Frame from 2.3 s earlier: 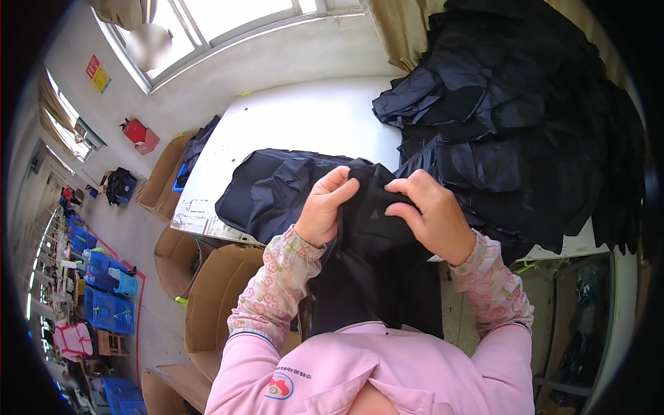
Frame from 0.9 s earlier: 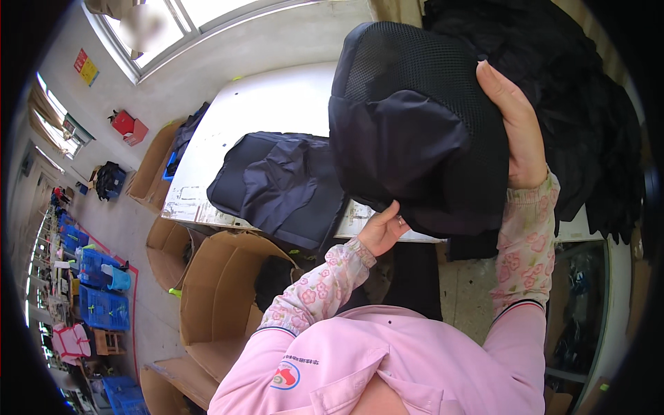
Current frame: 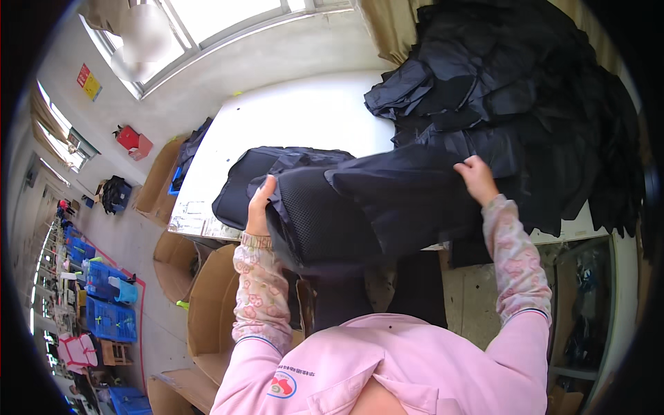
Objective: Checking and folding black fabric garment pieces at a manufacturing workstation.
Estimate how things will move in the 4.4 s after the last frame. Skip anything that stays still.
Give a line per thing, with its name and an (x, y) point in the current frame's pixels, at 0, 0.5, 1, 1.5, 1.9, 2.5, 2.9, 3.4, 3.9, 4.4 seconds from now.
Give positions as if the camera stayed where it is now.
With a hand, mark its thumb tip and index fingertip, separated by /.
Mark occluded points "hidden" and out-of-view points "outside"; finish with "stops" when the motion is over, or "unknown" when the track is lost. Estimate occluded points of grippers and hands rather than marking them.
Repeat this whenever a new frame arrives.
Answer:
black fabric piece with mesh panels: (373, 207) (304, 166) (295, 158) (285, 195) stops
black fabric piece with mesh panels: (463, 152) (463, 152) (463, 152) (463, 152) (463, 152) (446, 164) (410, 195) (378, 165) (378, 208) (358, 216)
left hand: (268, 179)/(286, 178) (337, 194)/(353, 196) (222, 169)/(215, 161) (326, 229)/(320, 196) unknown
right hand: (452, 165)/(459, 165) (237, 49)/(242, 42) (338, 115)/(349, 84) (330, 218)/(340, 216) (388, 127)/(386, 132) (467, 135)/(463, 126) (434, 220)/(423, 212) (435, 221)/(449, 192) (404, 195)/(396, 183) (393, 255)/(381, 229)

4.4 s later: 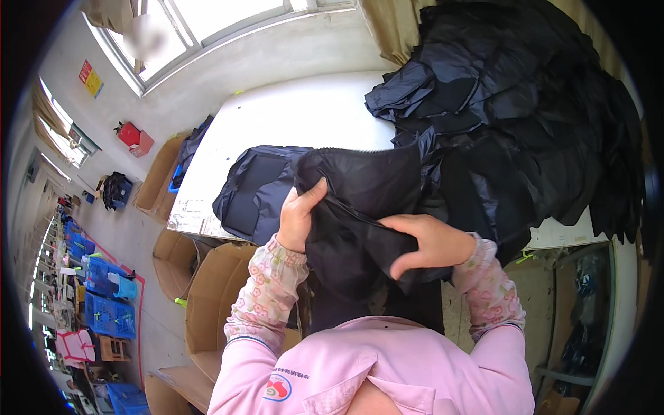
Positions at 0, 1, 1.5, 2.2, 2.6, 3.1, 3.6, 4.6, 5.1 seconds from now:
black fabric piece with mesh panels: (358, 218) (344, 221) (394, 178) (315, 176) (366, 209) (336, 150) (303, 139) (298, 196) (290, 200)
left hand: (321, 177)/(337, 167) (322, 174)/(335, 164) (346, 246)/(355, 232) (319, 203)/(368, 191) (247, 188)/(279, 189) (332, 197)/(340, 196) (289, 199)/(303, 199) (322, 226)/(318, 197) (339, 231)/(333, 198)
right hand: (393, 257)/(381, 231) (390, 197)/(389, 180) (450, 97)/(445, 102) (377, 166)/(386, 163) (446, 151)/(447, 155) (271, 32)/(278, 38) outside/(252, 6) (333, 222)/(352, 206) (433, 196)/(426, 171)

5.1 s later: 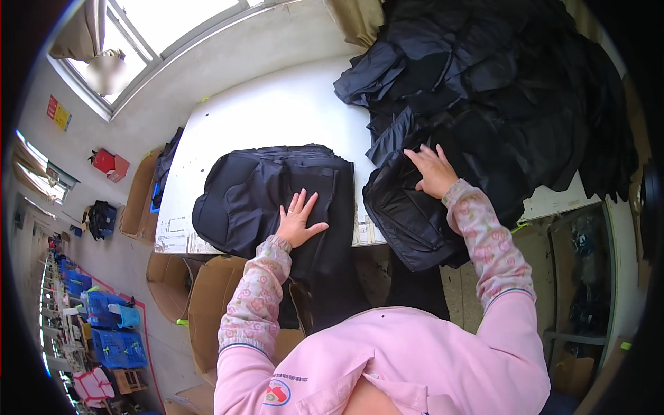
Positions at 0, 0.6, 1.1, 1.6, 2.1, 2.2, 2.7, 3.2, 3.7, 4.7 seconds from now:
black fabric piece with mesh panels: (420, 213) (435, 151) (410, 141) (362, 141) (377, 151) (389, 144) (391, 124) (355, 204) (416, 233) (371, 213)
left hand: (327, 228)/(316, 196) (349, 169)/(325, 145) (366, 244)/(371, 231) (346, 166)/(347, 149) (299, 168)/(314, 169) (303, 161)/(316, 164) (334, 153)/(303, 119) (329, 174)/(335, 159) (373, 276)/(408, 219) (302, 146)/(311, 142)
right hand: (420, 180)/(409, 154) (441, 79)/(435, 76) (484, 76)/(472, 55) (390, 212)/(380, 191) (445, 119)/(437, 73) (435, 109)/(425, 61) (408, 120)/(406, 98) (376, 214)/(375, 173) (402, 135)/(406, 133) (412, 189)/(410, 173)

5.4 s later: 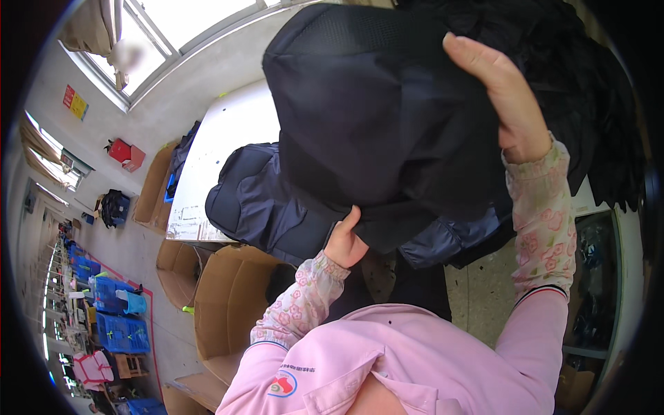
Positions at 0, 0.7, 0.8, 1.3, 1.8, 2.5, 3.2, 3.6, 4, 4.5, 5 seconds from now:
black fabric piece with mesh panels: (379, 124) (384, 184) (394, 184) (360, 181) (294, 147) (296, 100) (281, 122) (288, 196) (272, 185) (288, 191) (288, 191)
left hand: (360, 210)/(382, 204) (333, 208)/(341, 197) (336, 209)/(345, 196) (236, 182)/(258, 177) (372, 233)/(378, 226) (291, 159)/(225, 155) (199, 161)/(199, 142) (234, 233)/(251, 217) (320, 242)/(309, 211) (319, 239)/(305, 210) (389, 227)/(385, 189)
right hand: (455, 41)/(431, 51) (419, 134)/(421, 143) (417, 129)/(418, 137) (460, 97)/(447, 106) (218, 22)/(230, 21) outside (329, 72)/(326, 65) (331, 222)/(335, 225) (328, 201)/(338, 205) (494, 170)/(512, 160) (518, 184)/(532, 176)

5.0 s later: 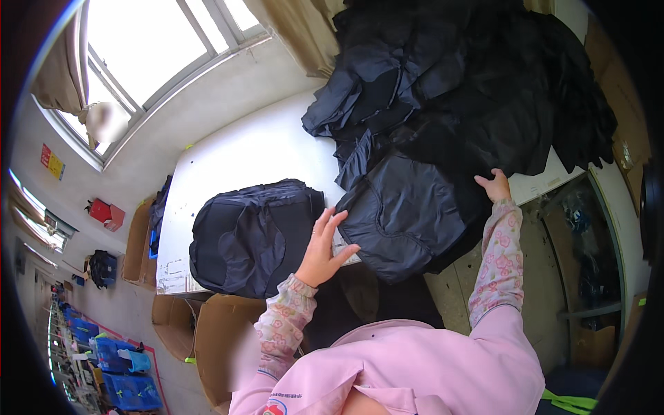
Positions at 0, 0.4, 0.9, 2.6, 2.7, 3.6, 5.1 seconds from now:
black fabric piece with mesh panels: (410, 213) (396, 192) (333, 235) (315, 238) (319, 239) (326, 242) (318, 247)
left hand: (355, 251)/(343, 216) (375, 214)/(356, 183) (281, 192)/(292, 186) (246, 212)/(272, 201) (255, 214)/(276, 201) (286, 207)/(302, 199) (225, 231)/(249, 232)
right hand: (478, 175)/(491, 163) (358, 208)/(354, 184) (359, 209)/(355, 209) (347, 243)/(349, 240) (352, 231)/(353, 227) (314, 220)/(308, 193) (380, 197)/(391, 193)

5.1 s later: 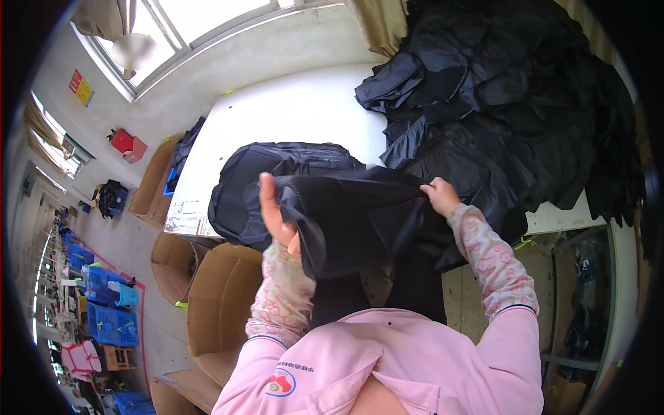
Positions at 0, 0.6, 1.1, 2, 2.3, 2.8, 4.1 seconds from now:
black fabric piece with mesh panels: (353, 218) (458, 130) (375, 94) (384, 142) (374, 102) (324, 150) (294, 194)
left hand: (275, 174)/(307, 179) (341, 225)/(366, 238) (368, 195)/(346, 160) (340, 214)/(334, 210) (250, 173)/(258, 169) (369, 197)/(402, 197) (331, 214)/(322, 186)
right hand: (423, 186)/(434, 185) (420, 22)/(409, 13) (380, 3)/outside (430, 25)/(441, 18) (473, 21)/(479, 14) (274, 24)/(271, 10) (505, 202)/(512, 198)

